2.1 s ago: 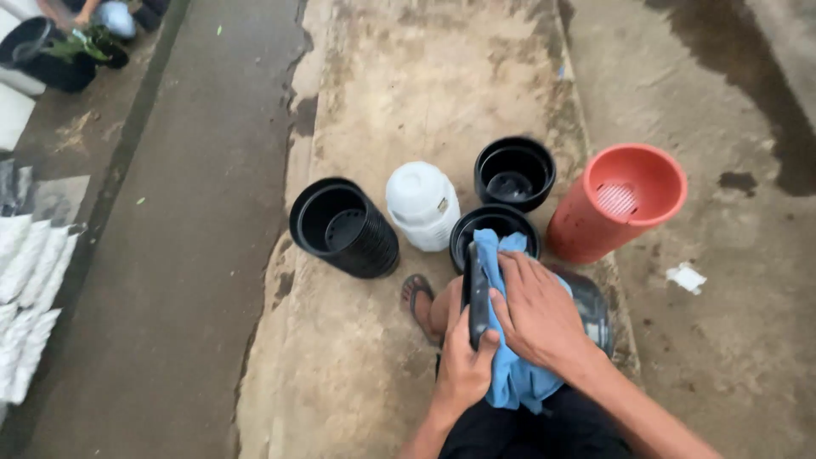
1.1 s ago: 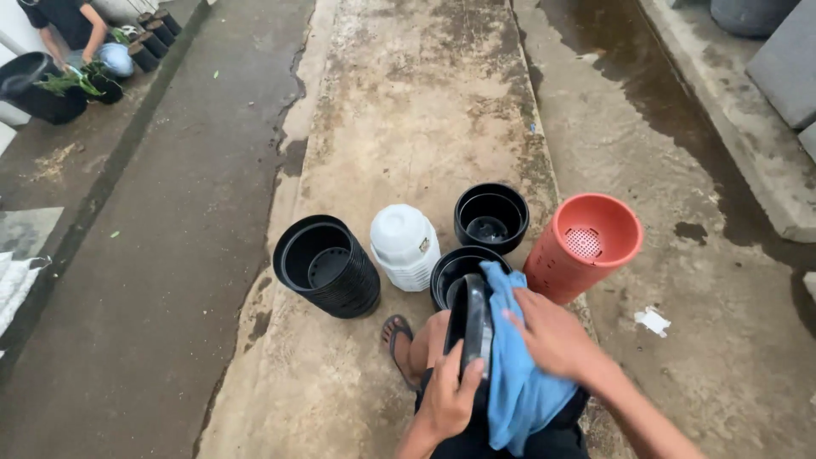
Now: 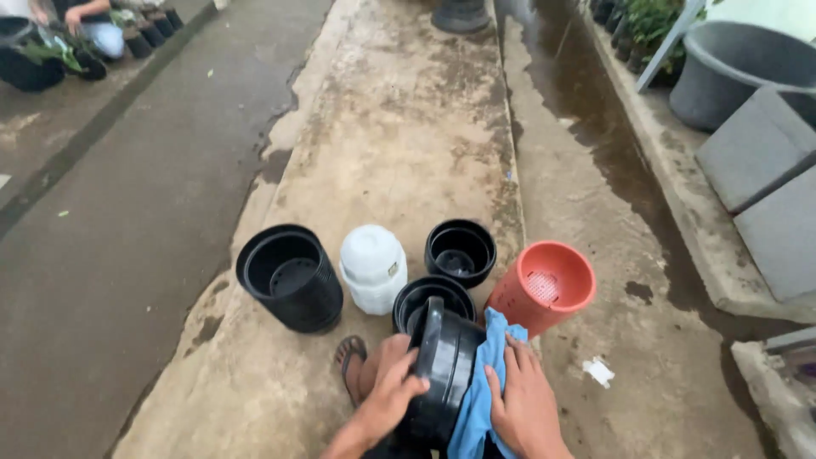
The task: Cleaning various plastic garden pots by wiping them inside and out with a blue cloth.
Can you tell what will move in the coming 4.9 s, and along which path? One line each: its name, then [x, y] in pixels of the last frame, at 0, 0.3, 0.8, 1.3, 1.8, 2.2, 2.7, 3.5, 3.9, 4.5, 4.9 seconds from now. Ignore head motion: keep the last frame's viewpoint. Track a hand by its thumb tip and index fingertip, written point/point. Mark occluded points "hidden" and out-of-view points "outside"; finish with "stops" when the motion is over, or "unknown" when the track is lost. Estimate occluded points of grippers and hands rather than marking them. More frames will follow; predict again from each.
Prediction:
large black plastic pot: [465, 376] [470, 367] [454, 360] [459, 363] [460, 396] [457, 376] [457, 366] [418, 406] outside outside [447, 431]
blue cloth: [488, 382] [483, 354] [484, 373] [497, 395] [517, 376] [474, 397] [463, 359] [443, 422] outside [501, 458] [493, 410]
left hand: [431, 376]/[435, 359] [457, 397]/[451, 381] [429, 373]/[426, 368] [426, 388]/[426, 394] outside/[444, 413] [448, 437]/[456, 431] [434, 453]/[440, 450] [416, 448]/[391, 456] outside/[433, 447] outside/[394, 440] [351, 404]/[368, 425]
right hand: [485, 371]/[499, 344] [473, 381]/[483, 344] [473, 385]/[476, 356] [485, 404]/[513, 358] [517, 372]/[510, 365] [484, 440]/[474, 399] [427, 418]/[420, 392] [412, 425]/[431, 420] [511, 394]/[527, 420] [480, 388]/[506, 417] [482, 353]/[495, 375]

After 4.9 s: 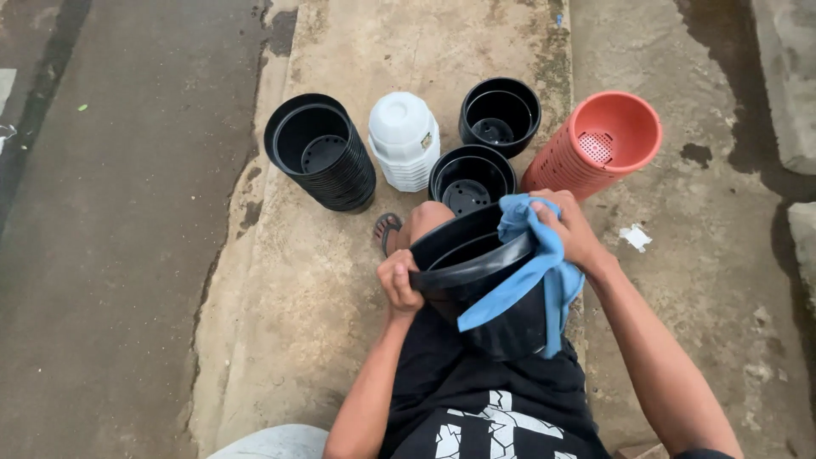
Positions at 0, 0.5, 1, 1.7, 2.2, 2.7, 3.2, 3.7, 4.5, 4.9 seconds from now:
large black plastic pot: [491, 280] [501, 237] [468, 278] [509, 300] [497, 243] [500, 231] [521, 305] [491, 234] [520, 262] [512, 299]
blue cloth: [535, 261] [530, 228] [481, 279] [507, 276] [488, 243] [487, 214] [521, 276] [487, 245] [500, 272] [531, 275]
left hand: [398, 262]/[414, 280] [439, 253]/[456, 273] [386, 267]/[402, 293] [414, 316]/[429, 328] [489, 302]/[453, 292] [477, 288]/[448, 293] [465, 342]/[467, 316] [462, 283]/[457, 278] [487, 306]/[456, 303] [456, 332]/[447, 327]
right hand: [526, 209]/[538, 230] [469, 242]/[505, 247] [439, 217]/[467, 227] [474, 217]/[497, 231] [452, 221]/[474, 218] [430, 259]/[455, 249] [465, 217]/[501, 224] [455, 195]/[482, 202] [463, 246]/[489, 245] [497, 202]/[518, 219]

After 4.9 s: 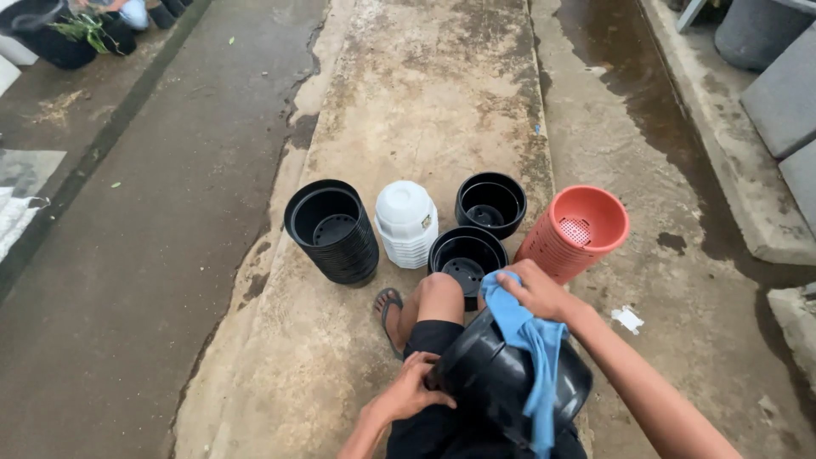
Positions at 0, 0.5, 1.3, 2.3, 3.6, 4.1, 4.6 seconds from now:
large black plastic pot: [513, 367] [494, 295] [479, 315] [518, 299] [498, 329] [517, 351] [527, 374]
blue cloth: [529, 342] [500, 300] [473, 322] [506, 302] [479, 319] [513, 334] [546, 335]
left hand: [459, 402]/[450, 398] [483, 353]/[464, 349] [466, 326]/[460, 332] [474, 339]/[463, 306] [471, 350]/[444, 360] [476, 368]/[452, 361] [476, 390]/[450, 383]
right hand: [496, 273]/[515, 291] [456, 315]/[483, 309] [436, 303]/[461, 303] [450, 304]/[477, 303] [430, 305]/[456, 308] [471, 271]/[498, 282] [498, 271]/[517, 284]

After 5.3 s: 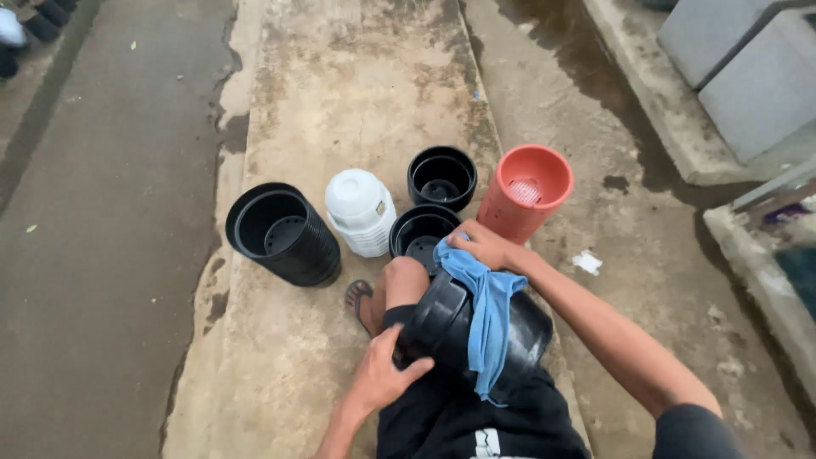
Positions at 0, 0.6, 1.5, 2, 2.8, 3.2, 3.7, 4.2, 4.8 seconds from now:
large black plastic pot: [474, 326] [458, 348] [468, 315] [470, 292] [459, 276] [457, 288] [470, 299] [458, 288] [456, 297]
blue cloth: [486, 303] [456, 330] [448, 310] [488, 306] [480, 283] [472, 283] [508, 280] [475, 313] [474, 295]
left hand: [430, 361]/[416, 340] [409, 380]/[392, 377] [454, 337]/[432, 346] [454, 295]/[448, 315] [442, 272]/[436, 298] [448, 315]/[442, 333] [455, 348]/[437, 368] [441, 316]/[429, 334] [439, 335]/[420, 355]
right hand: [442, 249]/[466, 257] [422, 268]/[453, 276] [405, 306]/[419, 297] [474, 321]/[483, 287] [481, 274]/[482, 252] [439, 263]/[439, 247] [467, 242]/[464, 249] [461, 322]/[454, 294] [442, 272]/[450, 255]

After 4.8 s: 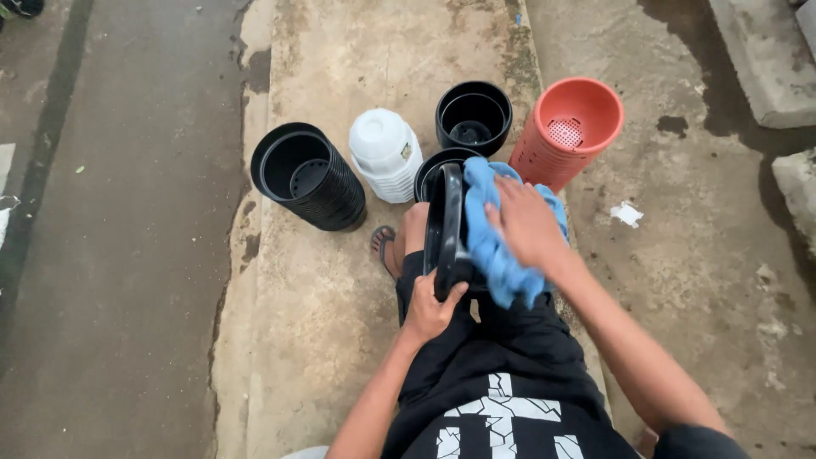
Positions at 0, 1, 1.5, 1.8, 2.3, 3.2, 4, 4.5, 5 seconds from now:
large black plastic pot: [485, 237] [481, 261] [482, 266] [521, 253] [533, 251] [529, 274] [494, 241] [512, 228] [507, 239]
blue cloth: [504, 236] [505, 281] [500, 271] [529, 262] [541, 266] [539, 277] [508, 243] [525, 253] [532, 245]
left hand: [465, 276]/[444, 294] [485, 242]/[472, 246] [475, 270]/[469, 259] [491, 251]/[498, 274] [497, 218]/[505, 244] [490, 231]/[501, 228] [465, 235]/[477, 256] [454, 230]/[471, 238] [491, 239]/[487, 258]
right hand: [470, 211]/[480, 193] [500, 281]/[510, 254] [484, 259]/[473, 224] [492, 257]/[478, 226] [502, 276]/[487, 249] [507, 245]/[495, 233] [478, 223]/[477, 206] [458, 262]/[468, 251] [520, 189]/[538, 211]

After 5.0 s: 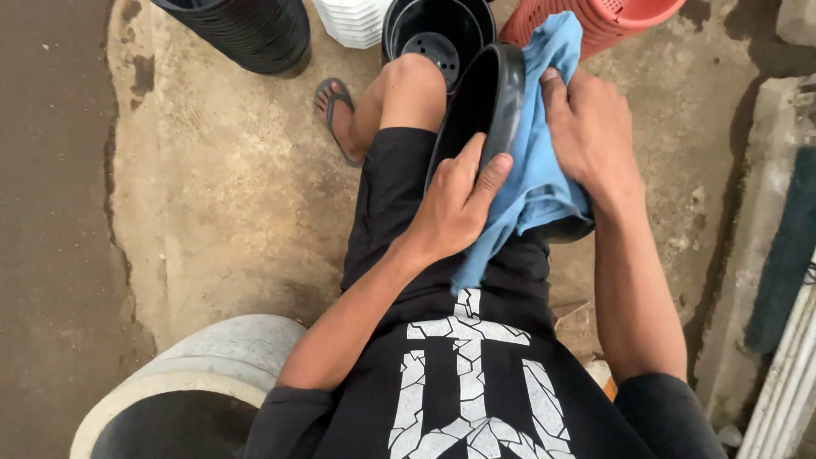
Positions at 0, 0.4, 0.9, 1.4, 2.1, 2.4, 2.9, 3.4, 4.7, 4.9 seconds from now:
large black plastic pot: [513, 150] [512, 114] [497, 111] [423, 122] [488, 130] [485, 127] [470, 118] [457, 113] [432, 108] [430, 109]
blue cloth: [535, 159] [537, 146] [638, 142] [531, 221] hidden hidden hidden [409, 143] [405, 49] [367, 126]
left hand: [501, 153]/[482, 174] [477, 149]/[466, 161] [524, 257]/[479, 240] [362, 140]/[323, 30] [510, 136]/[539, 43] [477, 131]/[521, 39] [419, 100]/[445, 11] [395, 97]/[405, 14] [371, 58]/outside [366, 66]/[367, 10]
right hand: [546, 77]/[557, 113] [520, 152]/[532, 123] [626, 109]/[604, 49] [547, 178]/[557, 204] [460, 136]/[460, 90] [449, 124]/[454, 92] [422, 74]/[426, 72] [401, 146]/[417, 139] [384, 42]/[375, 30] [362, 155]/[356, 140]

